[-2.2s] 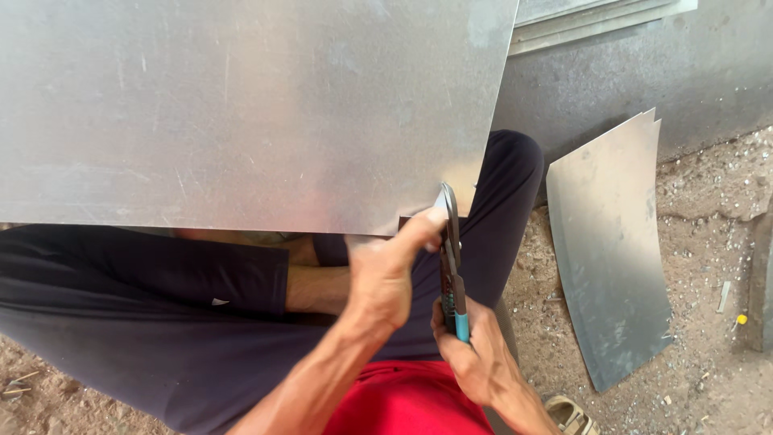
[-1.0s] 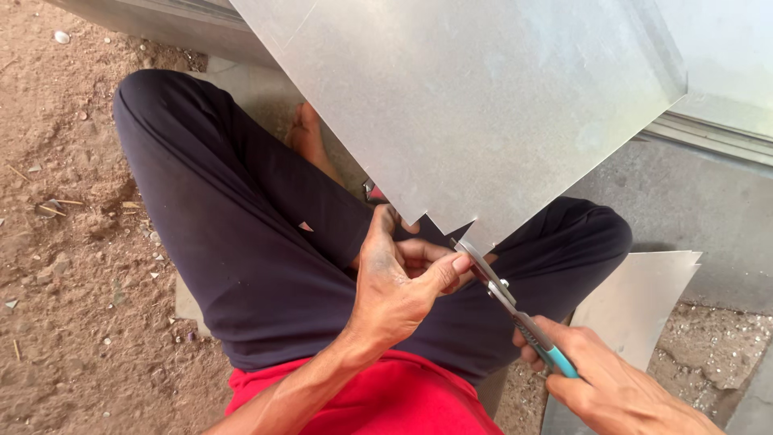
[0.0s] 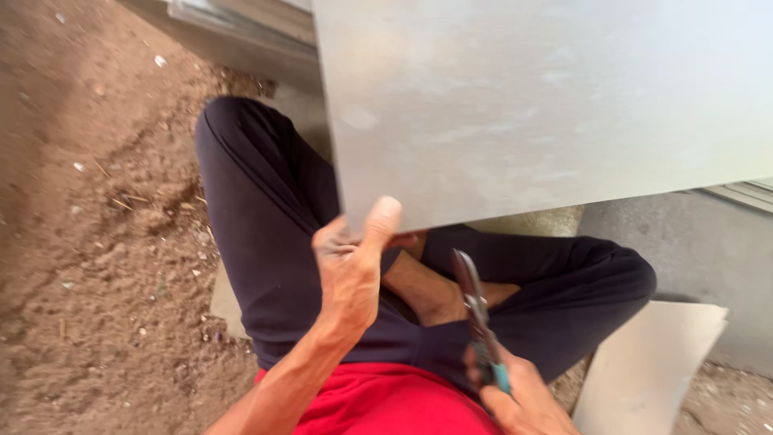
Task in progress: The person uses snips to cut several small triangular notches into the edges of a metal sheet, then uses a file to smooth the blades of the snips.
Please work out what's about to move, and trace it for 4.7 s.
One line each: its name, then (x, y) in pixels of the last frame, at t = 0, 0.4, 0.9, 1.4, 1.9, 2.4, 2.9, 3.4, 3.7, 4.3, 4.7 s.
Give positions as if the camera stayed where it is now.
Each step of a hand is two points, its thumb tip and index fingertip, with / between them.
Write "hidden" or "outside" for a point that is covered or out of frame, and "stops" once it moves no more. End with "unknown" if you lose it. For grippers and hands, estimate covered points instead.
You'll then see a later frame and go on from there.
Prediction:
teal-handled tin snips: (478, 317) (451, 313) (433, 315) (510, 332) (514, 349) (518, 345) (507, 346) (544, 364) (508, 336) (509, 347) (495, 342)
flat silver metal sheet: (531, 103) (515, 119) (521, 151) (481, 131) (491, 163) (488, 162) (444, 129) (459, 115) (518, 150) (517, 172) (451, 121)
left hand: (384, 211)/(393, 212) (402, 233)/(407, 221) (381, 167)/(367, 222) (496, 229)/(504, 257) (564, 276)/(561, 279) (560, 283)/(561, 281) (575, 262)/(554, 257) (497, 224)/(491, 217) (591, 284)/(579, 275) (595, 293)/(582, 296) (407, 234)/(393, 216)
right hand: (495, 390)/(474, 363) (458, 392)/(444, 333) (447, 385)/(443, 379) (527, 401)/(511, 378) (525, 423)/(512, 345) (520, 393)/(513, 370) (518, 396)/(517, 385) (533, 409)/(520, 365) (511, 388)/(497, 363) (504, 389)/(496, 375) (509, 393)/(488, 355)

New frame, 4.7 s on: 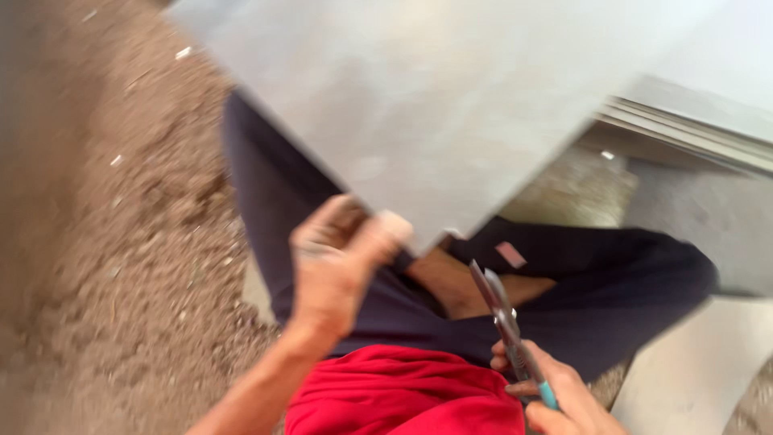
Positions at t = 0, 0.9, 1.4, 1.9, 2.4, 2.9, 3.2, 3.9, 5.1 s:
teal-handled tin snips: (510, 329) (526, 324) (526, 347) (478, 320) (474, 305) (509, 323) (488, 312) stops
flat silver metal sheet: (435, 97) (438, 104) (491, 114) (557, 146) (578, 133) (769, 146) outside hidden outside
left hand: (392, 225)/(380, 207) (473, 278)/(475, 261) (507, 271)/(510, 275) (418, 239)/(421, 227) (423, 246)/(377, 238) (503, 192)/(504, 194) (540, 162)/(535, 185) outside (575, 253)/(552, 209)
right hand: (520, 386)/(498, 345) (519, 389)/(512, 379) (521, 407)/(514, 383) (508, 422)/(496, 396) (491, 390)/(483, 352) (543, 363)/(558, 330) (697, 384)/(705, 390) unknown

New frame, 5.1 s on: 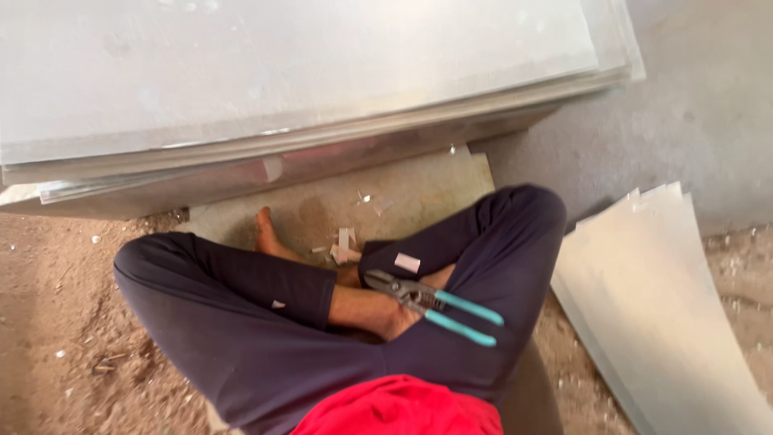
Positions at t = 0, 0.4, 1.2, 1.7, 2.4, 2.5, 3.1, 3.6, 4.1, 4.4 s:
teal-handled tin snips: (423, 300) (423, 300) (423, 300) (413, 296) (417, 282) (390, 285) (380, 259) (372, 260) (451, 291) (469, 317)
flat silver metal sheet: (302, 60) (302, 60) (302, 60) (333, 70) (282, 108) (281, 119) (235, 154) (264, 139) (280, 139) (370, 163)
left hand: (371, 211)/(347, 191) (362, 209)/(333, 181) (380, 193)/(338, 150) (157, 129)/(79, 79) (193, 248)/(202, 248) (221, 258)/(226, 255) (221, 287)/(201, 297) (232, 285)/(212, 295) (172, 191)/(204, 202) (376, 223)/(391, 233)
right hand: (482, 325)/(497, 297) (475, 328)/(490, 297) (464, 340)/(479, 300) (437, 344)/(447, 293) (402, 329)/(392, 323) (401, 326)/(390, 316) (406, 277)/(387, 257) (392, 259)/(393, 259) (457, 329)/(455, 322) (475, 359)/(472, 356)

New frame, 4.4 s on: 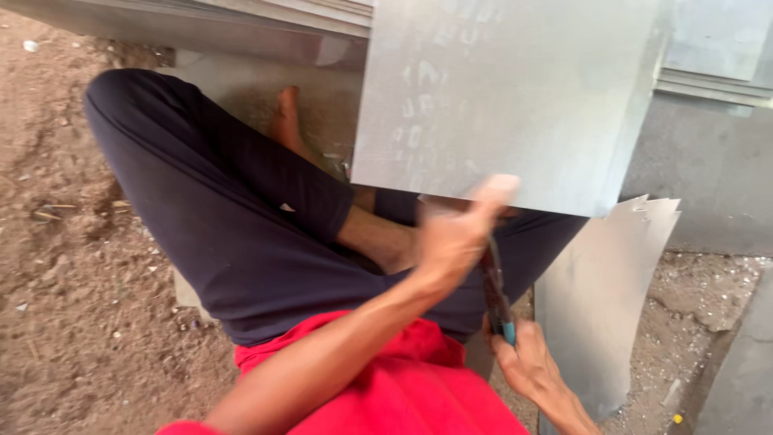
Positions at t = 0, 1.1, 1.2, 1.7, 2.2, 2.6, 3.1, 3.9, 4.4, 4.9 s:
teal-handled tin snips: (495, 290) (485, 282) (482, 277) (540, 327) (548, 286) (545, 286) (486, 283) (467, 286) (480, 288) (475, 291)
flat silver metal sheet: (507, 103) (616, 141) (610, 143) (561, 125) (578, 128) (553, 123) (494, 98) (455, 103) (473, 104) (467, 99)
left hand: (485, 184)/(489, 198) (487, 152)/(468, 177) (481, 92)/(455, 143) (579, 210)/(572, 210) (599, 223)/(589, 222) (600, 217)/(592, 215) (425, 208)/(419, 202) (411, 229)/(411, 234) (441, 254)/(438, 259) (395, 243)/(384, 227)
right hand: (501, 340)/(492, 332) (475, 336)/(464, 320) (473, 332)/(464, 323) (519, 367)/(507, 325) (532, 333)/(522, 313) (519, 336)/(509, 328) (509, 362)/(475, 312) (485, 344)/(478, 328) (505, 346)/(492, 322) (500, 332)/(497, 325)

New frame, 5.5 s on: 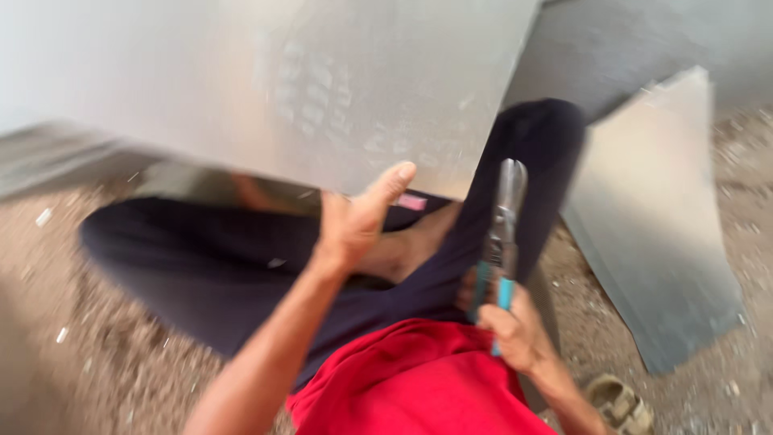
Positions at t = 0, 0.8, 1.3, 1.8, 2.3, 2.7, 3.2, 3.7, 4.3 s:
teal-handled tin snips: (500, 248) (508, 212) (503, 210) (469, 227) (470, 224) (471, 232) (480, 242) (488, 237) (499, 231)
flat silver metal sheet: (302, 79) (370, 91) (351, 94) (301, 89) (298, 91) (297, 81) (256, 68) (240, 59) (233, 73)
left hand: (406, 169)/(395, 157) (507, 156)/(499, 151) (506, 158)/(496, 150) (456, 165)/(445, 157) (458, 173)/(448, 164) (458, 168)/(455, 162) (481, 157)/(450, 141) (421, 148)/(392, 132) (424, 186)/(398, 209)
right hand: (487, 312)/(469, 286) (491, 271)/(471, 226) (478, 271)/(471, 268) (469, 298)/(449, 247) (465, 280)/(459, 273) (463, 288)/(456, 280) (486, 295)/(472, 289) (492, 286)/(474, 284) (500, 288)/(484, 278)

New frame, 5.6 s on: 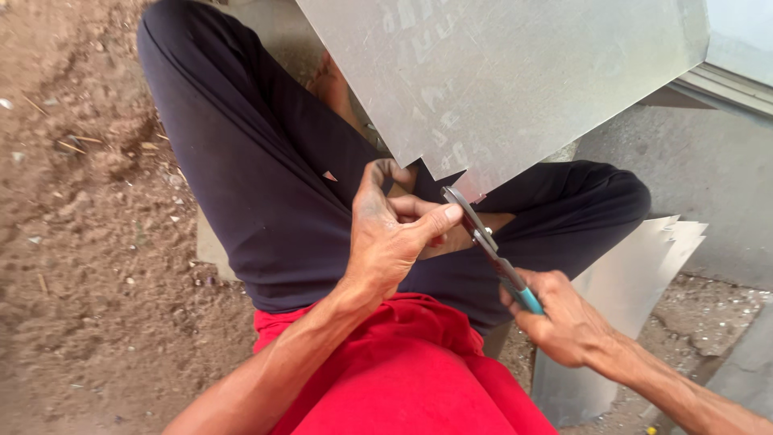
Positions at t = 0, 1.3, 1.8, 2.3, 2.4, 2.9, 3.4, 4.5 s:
teal-handled tin snips: (490, 249) (465, 245) (440, 215) (440, 227) (437, 227) (526, 274) (520, 263) (505, 256)
flat silver metal sheet: (495, 73) outside (505, 10) (480, 42) (487, 46) (443, 81) (446, 97) (400, 41)
left hand: (454, 210)/(409, 179) outside (393, 145)/(390, 110) (370, 81)/(368, 137) (359, 55)/(351, 128) (513, 191)/(513, 202) (531, 195)/(532, 194) (542, 172)/(521, 180)
right hand: (519, 314)/(512, 302) (462, 304)/(452, 301) (448, 299)/(422, 255) (455, 289)/(446, 282) (453, 291)/(444, 285) (502, 343)/(482, 301) (503, 329)/(487, 276) (503, 302)/(497, 295)

